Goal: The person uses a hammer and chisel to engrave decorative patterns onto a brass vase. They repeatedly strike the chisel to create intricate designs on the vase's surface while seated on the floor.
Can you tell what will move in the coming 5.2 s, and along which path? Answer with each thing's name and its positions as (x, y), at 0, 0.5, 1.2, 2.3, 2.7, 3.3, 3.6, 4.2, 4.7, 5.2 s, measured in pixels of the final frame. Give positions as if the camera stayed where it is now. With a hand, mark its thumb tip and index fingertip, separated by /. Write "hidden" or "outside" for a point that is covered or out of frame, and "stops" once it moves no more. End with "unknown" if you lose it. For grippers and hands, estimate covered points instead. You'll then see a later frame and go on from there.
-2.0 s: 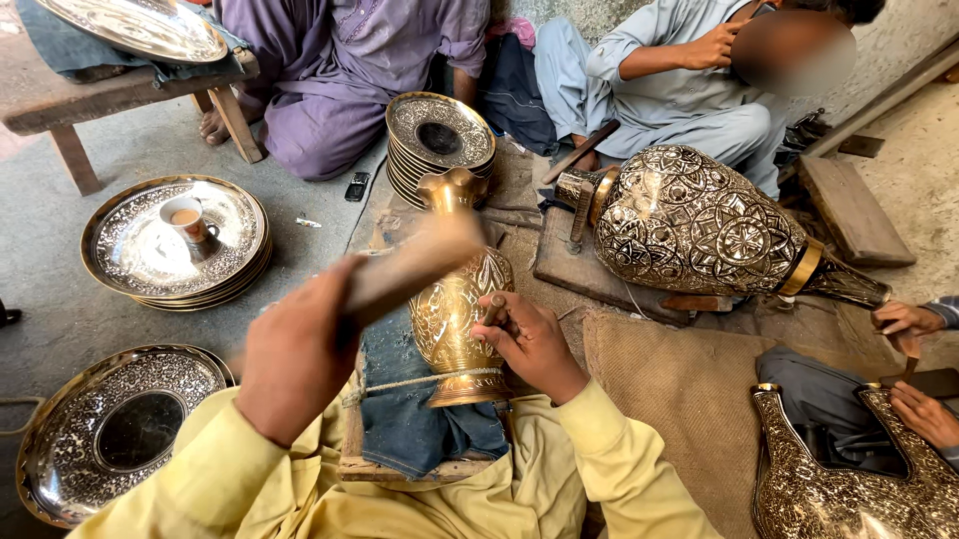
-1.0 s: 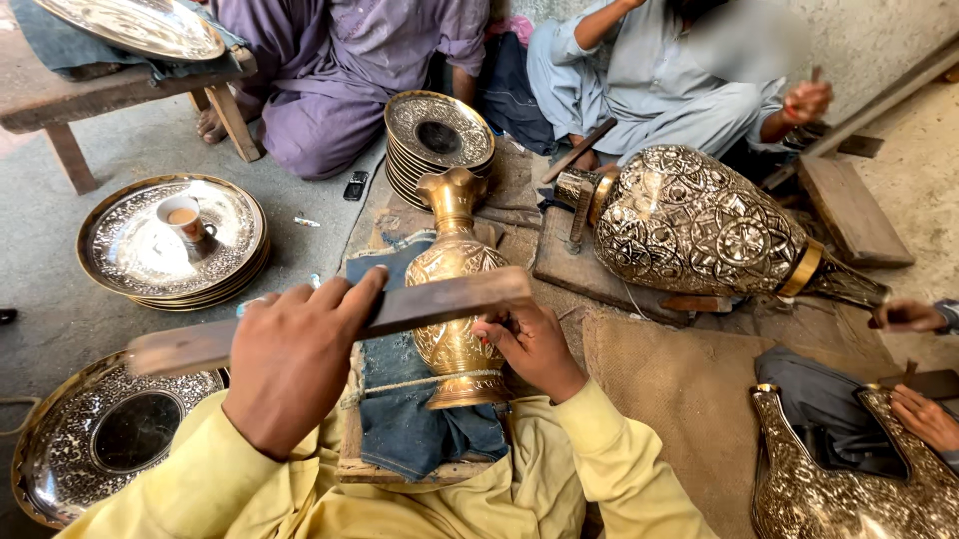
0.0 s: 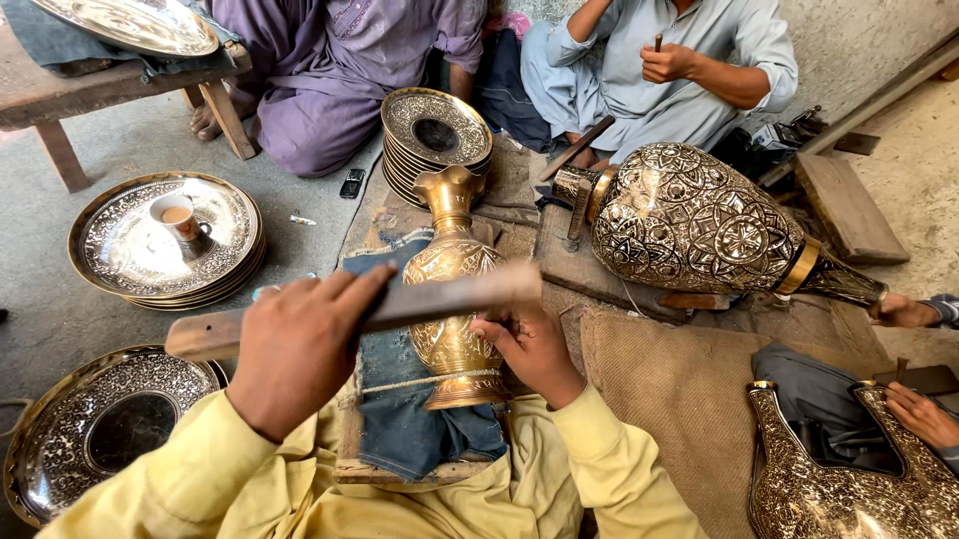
flat wooden mallet stick: (357, 310) (357, 299) (351, 291) (406, 262) (379, 276) (390, 251) (404, 241) (360, 288) (382, 279) (347, 277)
small metal chisel: (491, 312) (492, 308) (497, 297) (494, 292) (492, 297) (491, 295) (491, 295) (492, 295) (490, 295) (490, 286)
left hand: (349, 328)/(381, 271) (354, 306)/(390, 248) (339, 297)/(385, 238) (398, 274)/(426, 218) (389, 277)/(414, 234) (380, 267)/(409, 215) (381, 273)/(408, 215) (361, 294)/(388, 239) (351, 304)/(374, 253) (332, 280)/(370, 228)
right hand: (483, 324)/(488, 294) (478, 322)/(484, 294) (479, 315)/(488, 296) (475, 311)/(485, 283) (476, 312)/(485, 290) (479, 313)/(484, 282) (479, 314)/(483, 284) (476, 311)/(484, 294) (478, 312)/(485, 292) (480, 308)/(483, 274)

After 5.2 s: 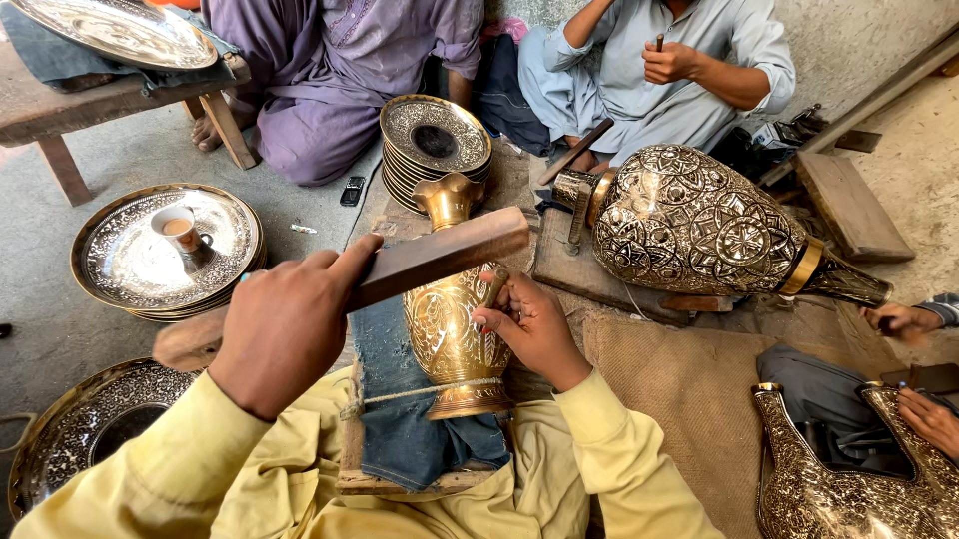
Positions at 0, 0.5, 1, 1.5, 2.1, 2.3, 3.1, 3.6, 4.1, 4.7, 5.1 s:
flat wooden mallet stick: (346, 287) (392, 248) (332, 308) (373, 304) (365, 316) (396, 326) (441, 201) (443, 216) (414, 252) (404, 251) (400, 256)
left hand: (331, 290)/(368, 237) (366, 292)/(392, 230) (339, 305)/(377, 246) (336, 326)/(379, 254) (359, 331)/(391, 257) (377, 363)/(383, 295) (417, 240)/(438, 159) (413, 257)/(439, 184) (393, 271)/(424, 236) (378, 265)/(413, 220) (375, 278)/(414, 228)
right hand: (480, 315)/(482, 281) (478, 315)/(481, 286) (480, 313)/(482, 283) (480, 314)/(484, 300) (480, 318)/(483, 304) (490, 304)/(493, 286) (474, 303)/(485, 268) stops

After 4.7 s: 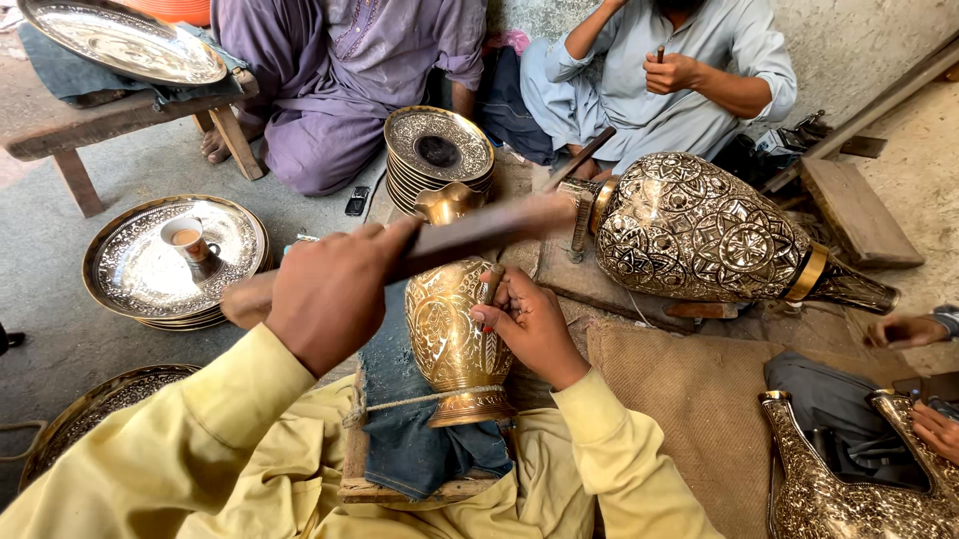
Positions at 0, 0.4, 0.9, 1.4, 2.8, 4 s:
flat wooden mallet stick: (400, 258) (397, 263) (387, 273) (384, 267) (336, 293) (349, 269)
small metal chisel: (491, 287) (489, 289) (491, 289) (492, 286) (485, 286) (475, 276)
left hand: (374, 273)/(409, 227) (372, 286)/(411, 235) (369, 280)/(400, 238) (359, 277)/(393, 232) (321, 307)/(355, 249) (340, 270)/(365, 236)
right hand: (475, 309)/(481, 283) (474, 309)/(480, 279) (475, 309)/(479, 281) (475, 306)/(478, 277) (472, 310)/(472, 271) (460, 298)/(462, 264)

